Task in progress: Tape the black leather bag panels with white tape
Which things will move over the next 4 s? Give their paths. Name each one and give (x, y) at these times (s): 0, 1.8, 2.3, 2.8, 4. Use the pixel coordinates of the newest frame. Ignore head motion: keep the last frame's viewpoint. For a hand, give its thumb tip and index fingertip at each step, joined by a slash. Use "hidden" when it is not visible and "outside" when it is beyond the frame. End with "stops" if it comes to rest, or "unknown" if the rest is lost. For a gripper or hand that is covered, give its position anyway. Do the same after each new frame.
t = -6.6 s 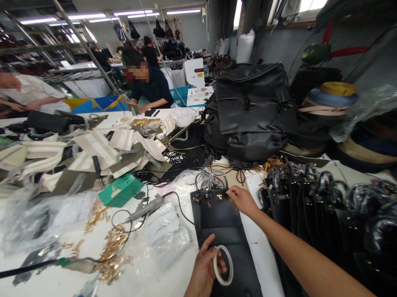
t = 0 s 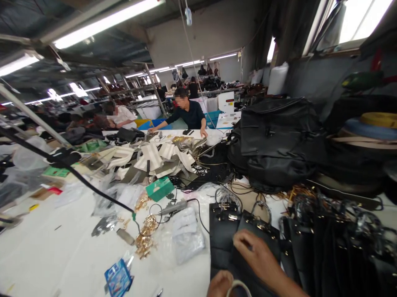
white tape roll: (239, 290) hidden hidden hidden (227, 257)
right hand: (237, 241)/(238, 248) (232, 214)/(231, 219) (232, 216)/(231, 220) (230, 220)/(230, 221) (232, 229)/(230, 228)

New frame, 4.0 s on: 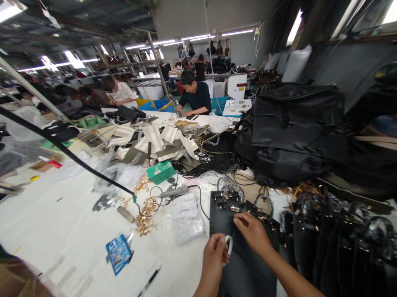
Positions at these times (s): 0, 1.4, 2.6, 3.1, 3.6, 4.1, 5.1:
white tape roll: (228, 247) (227, 260) (228, 240) (232, 222) (225, 219) (218, 216) hidden
left hand: (224, 237)/(226, 241) (239, 268)/(240, 259) (225, 223)/(227, 228) (229, 207)/(231, 211) unknown
right hand: (235, 220)/(233, 219) (243, 262)/(241, 267) (232, 201)/(233, 205) (231, 191)/(230, 194) (229, 191)/(228, 194) (227, 192)/(226, 195) (223, 193)/(222, 198)

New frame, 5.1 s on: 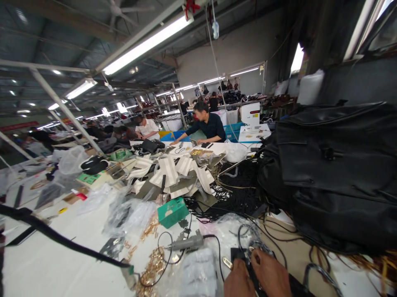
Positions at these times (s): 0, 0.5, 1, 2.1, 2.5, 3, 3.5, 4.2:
right hand: (255, 255)/(254, 262) (255, 258)/(251, 262) (255, 256)/(253, 263) outside outside outside outside outside

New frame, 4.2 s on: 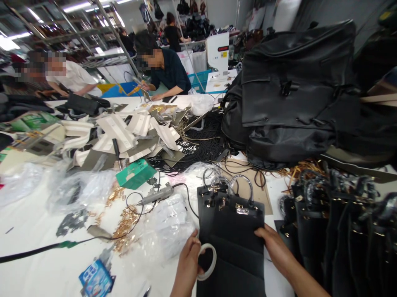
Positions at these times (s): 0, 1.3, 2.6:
white tape roll: (206, 262) (235, 273) hidden
black leather bag panel with handle: (237, 256) (255, 250) (176, 275)
black leather bag panel with handle: (208, 235) (225, 240) hidden
left hand: (201, 240)/(202, 248) (226, 262)/(230, 272) unknown
right hand: (258, 233)/(251, 225) (267, 217)/(259, 215) (200, 238)/(203, 222)

